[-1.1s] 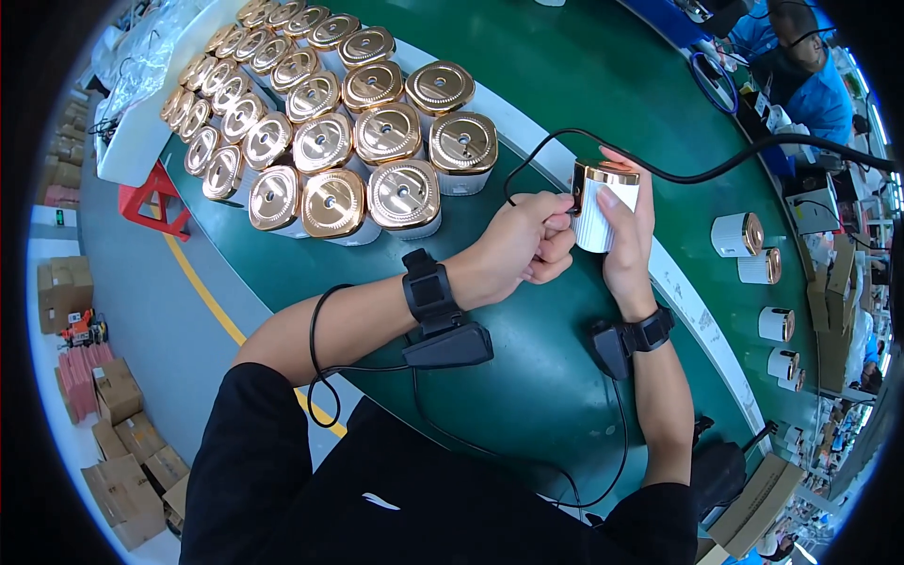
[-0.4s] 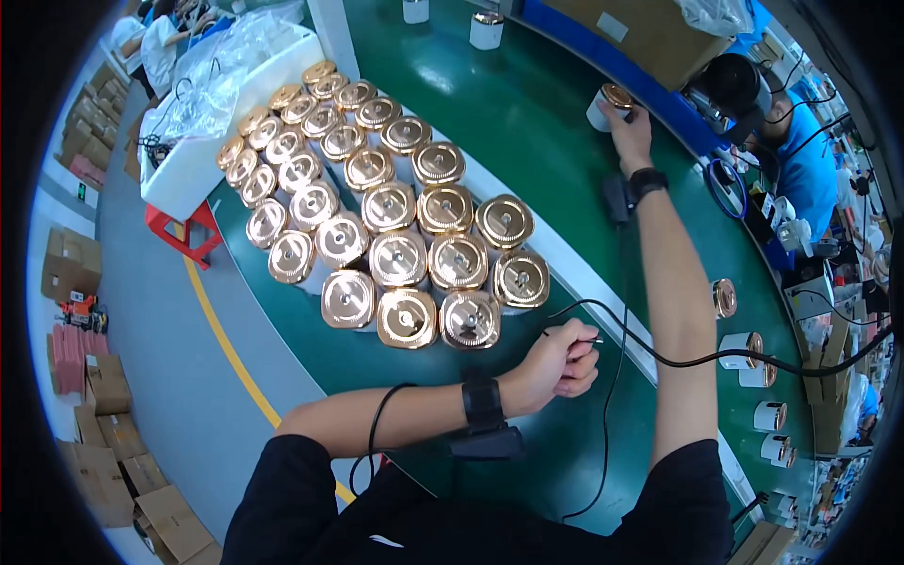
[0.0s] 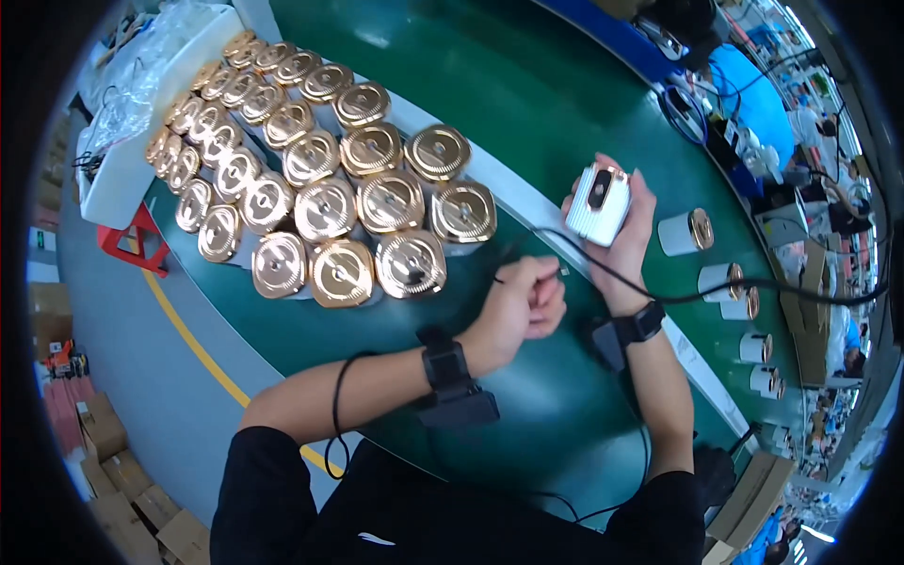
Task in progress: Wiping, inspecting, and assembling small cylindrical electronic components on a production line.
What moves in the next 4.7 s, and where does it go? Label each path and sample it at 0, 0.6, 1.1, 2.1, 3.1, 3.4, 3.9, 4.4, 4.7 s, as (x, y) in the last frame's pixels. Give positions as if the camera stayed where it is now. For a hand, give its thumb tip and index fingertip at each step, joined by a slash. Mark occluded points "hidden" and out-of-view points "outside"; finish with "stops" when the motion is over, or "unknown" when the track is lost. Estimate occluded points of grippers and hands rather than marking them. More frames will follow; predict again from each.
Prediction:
white canister with gold lid: (599, 205) (583, 260) (657, 212) (702, 271) stops
white canister with gold lid: outside outside outside (572, 176) (583, 279) (576, 271) (550, 277) (667, 225) (657, 212)
black cable with plug: (551, 233) (552, 234) (586, 247) (593, 270) (548, 237) (590, 216) (588, 198) (587, 224) (565, 244)
left hand: (550, 260)/(532, 298) (560, 258)/(540, 296) (569, 264)/(551, 301) (548, 269)/(549, 286) (556, 248)/(537, 291) (556, 237)/(542, 279) (570, 221)/(567, 261) (575, 246)/(567, 286) (563, 276)/(544, 315)
right hand: (630, 181)/(590, 166) (600, 239)/(595, 209) (663, 197)/(679, 199) (631, 147)/(582, 135) (605, 224)/(579, 195) (606, 217)/(599, 189) (602, 212)/(600, 193) (655, 183)/(672, 190) (609, 118)/(639, 114)

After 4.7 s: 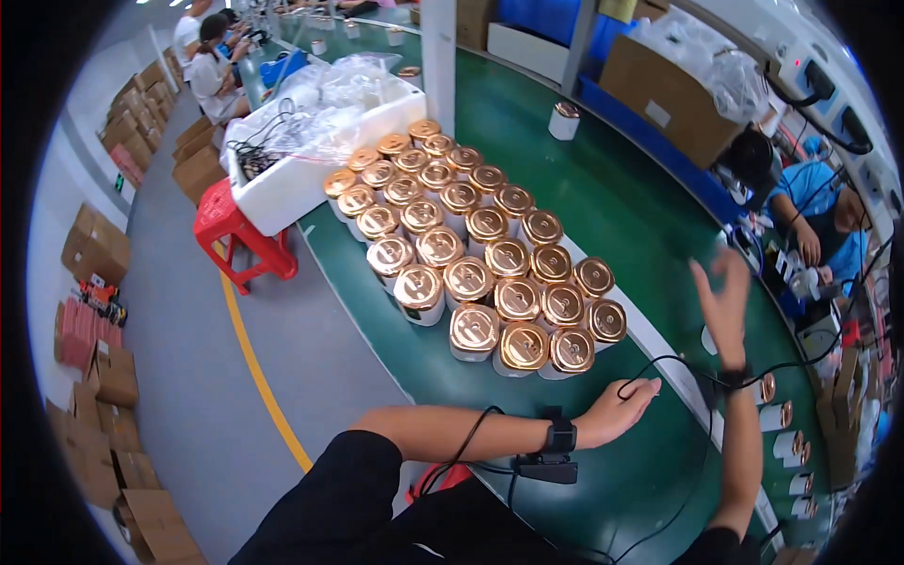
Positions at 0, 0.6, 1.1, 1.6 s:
white canister with gold lid: (564, 121) (597, 136) (682, 365) (687, 376)
black cable with plug: (661, 357) (648, 399) (647, 352) (628, 338)
left hand: (657, 380)/(638, 409) (631, 396)/(626, 417) (640, 370)/(629, 394) (638, 372)/(621, 394)
right hand: (698, 266)/(718, 263) (596, 134)/(605, 129) (691, 336)/(669, 328) (669, 350)/(667, 334)

